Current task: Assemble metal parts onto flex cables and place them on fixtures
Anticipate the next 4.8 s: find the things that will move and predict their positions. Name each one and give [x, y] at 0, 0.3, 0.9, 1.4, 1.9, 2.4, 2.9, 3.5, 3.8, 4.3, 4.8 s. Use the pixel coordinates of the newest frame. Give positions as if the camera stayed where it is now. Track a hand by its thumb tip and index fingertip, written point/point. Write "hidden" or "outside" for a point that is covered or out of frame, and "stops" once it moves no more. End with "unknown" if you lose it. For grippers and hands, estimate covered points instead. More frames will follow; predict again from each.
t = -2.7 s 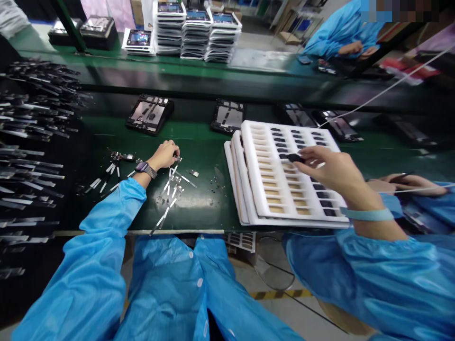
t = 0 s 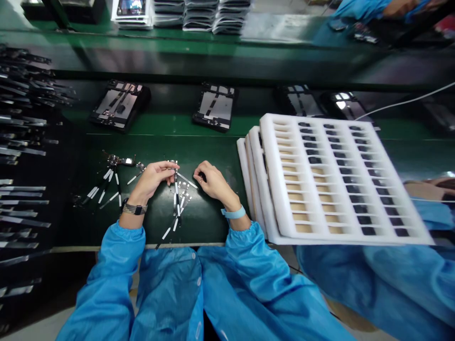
black and white flex cable: [176, 194] [183, 196] [190, 193] [185, 194] [185, 194] [184, 196] [184, 191] [190, 102] [188, 97] [160, 106] [160, 106]
bunch of small black metal parts: [202, 176] [207, 176] [203, 178] [203, 178] [203, 179] [203, 180] [202, 181] [209, 170] [211, 165] hidden hidden
left hand: [177, 173]/[179, 168] [184, 178]/[186, 177] [193, 176]/[193, 178] [190, 176]/[189, 178] [186, 178]/[186, 176] [191, 183]/[187, 180] [191, 184]/[187, 181] [171, 90]/[170, 86] [171, 112]/[175, 112] [159, 155]/[160, 151] [165, 168]/[167, 159]
right hand: [196, 176]/[195, 179] [194, 175]/[195, 176] [193, 179]/[191, 175] [191, 179]/[190, 181] [189, 181]/[188, 184] [188, 185]/[189, 189] [187, 186]/[189, 189] [206, 161]/[207, 162] [204, 163]/[206, 160] [200, 170]/[202, 169] [196, 172]/[197, 173]

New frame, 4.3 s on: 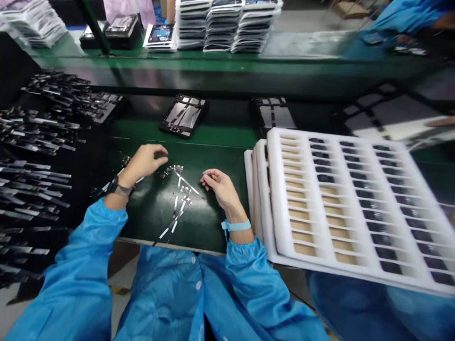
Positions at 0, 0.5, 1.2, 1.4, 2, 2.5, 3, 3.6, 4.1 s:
black and white flex cable: [177, 194] [177, 190] [175, 171] [160, 159] [178, 172] [185, 184] [188, 186] [187, 190] [188, 195]
bunch of small black metal parts: hidden hidden hidden hidden [208, 179] hidden hidden hidden [202, 192]
left hand: [166, 159]/[168, 155] [172, 172]/[174, 164] [166, 156]/[167, 150] [155, 150]/[156, 145] [177, 169]/[175, 165] [188, 185]/[188, 182] [189, 184]/[190, 183] [189, 188]/[191, 187] [189, 191]/[192, 193]
right hand: [201, 175]/[205, 176] [197, 177]/[200, 179] [199, 178]/[201, 180] [198, 182]/[198, 179] [196, 179]/[199, 180] [193, 183]/[196, 185] [188, 186]/[191, 188] [188, 191]/[191, 195] [190, 195]/[192, 199]

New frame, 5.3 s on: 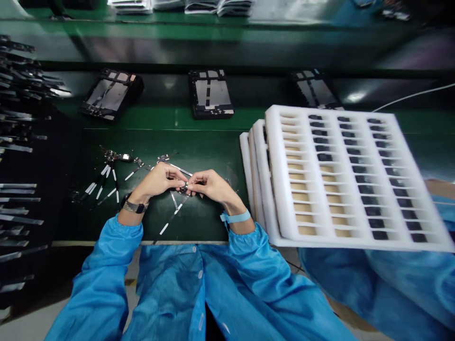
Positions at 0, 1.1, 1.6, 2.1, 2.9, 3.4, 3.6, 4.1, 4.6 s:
black and white flex cable: [184, 188] hidden [156, 79] stops
black and white flex cable: [170, 220] [170, 220] [170, 220] [174, 221] [191, 205] [191, 197] [189, 203] stops
bunch of small black metal parts: [200, 182] [208, 171] [215, 159] [209, 166] [205, 170] [204, 172] [203, 173] stops
right hand: [184, 187]/[187, 190] [206, 159]/[206, 154] [208, 157]/[207, 155] [200, 163]/[203, 162] [196, 170]/[199, 168] [191, 176]/[197, 174] [190, 176]/[191, 175] [189, 177]/[189, 179] [189, 179]/[190, 182]

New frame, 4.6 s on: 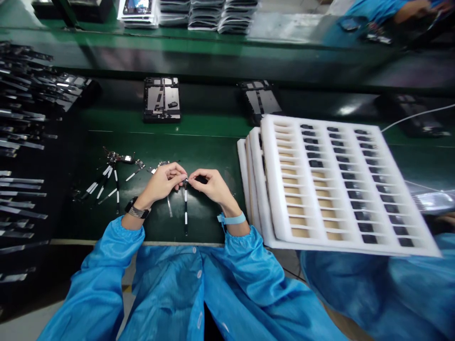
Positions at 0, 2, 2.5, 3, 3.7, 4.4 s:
black and white flex cable: [186, 204] [258, 20] [267, 84] [230, 99] stops
black and white flex cable: [169, 204] [169, 204] [169, 204] [164, 188] [165, 174] [179, 148]
bunch of small black metal parts: [201, 179] [212, 172] hidden hidden hidden [206, 170]
left hand: [191, 177]/[185, 177] [238, 45]/[242, 41] [226, 107]/[226, 106] [162, 169]/[161, 162] [165, 174]/[165, 178] [172, 160]/[163, 154]
right hand: [189, 181]/[189, 184] [211, 155]/[208, 163] [217, 154]/[214, 154] [199, 166]/[200, 163] stops

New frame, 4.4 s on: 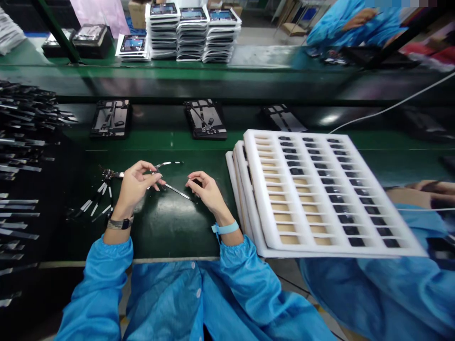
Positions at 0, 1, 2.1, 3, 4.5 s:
black and white flex cable: [164, 166] [178, 178] [175, 182] [177, 193] [180, 197]
bunch of small black metal parts: [197, 183] [198, 183] [198, 185] [194, 191] [191, 196]
left hand: [163, 175]/[155, 170] [172, 182]/[170, 174] [171, 182]/[170, 176] [176, 189]/[177, 186] [178, 196]/[180, 196]
right hand: [187, 181]/[189, 179] [187, 182]/[187, 185] [188, 183]/[188, 185] [182, 192]/[183, 194] [178, 201]/[182, 202]

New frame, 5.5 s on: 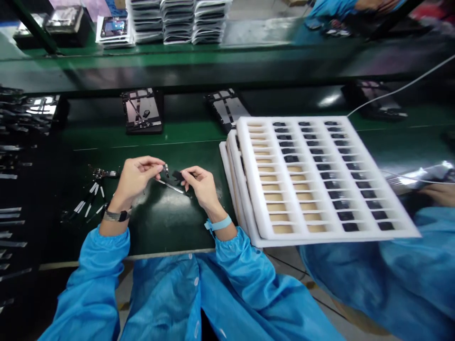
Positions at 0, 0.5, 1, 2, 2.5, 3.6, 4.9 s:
black and white flex cable: [169, 174] [223, 45] [225, 113] [202, 117] stops
black and white flex cable: [173, 188] [173, 188] [173, 188] [159, 196] [174, 204] [174, 202] [164, 209]
left hand: [164, 167]/[163, 165] [219, 65]/[227, 63] [226, 120]/[226, 124] [149, 184]/[151, 183] [167, 185]/[172, 184] [169, 180]/[171, 176] [170, 182]/[172, 182]
right hand: [181, 171]/[182, 174] [195, 163]/[192, 165] [197, 159]/[193, 164] [184, 171]/[186, 173] [184, 173]/[186, 175] [175, 178]/[180, 182] [173, 186]/[176, 188]

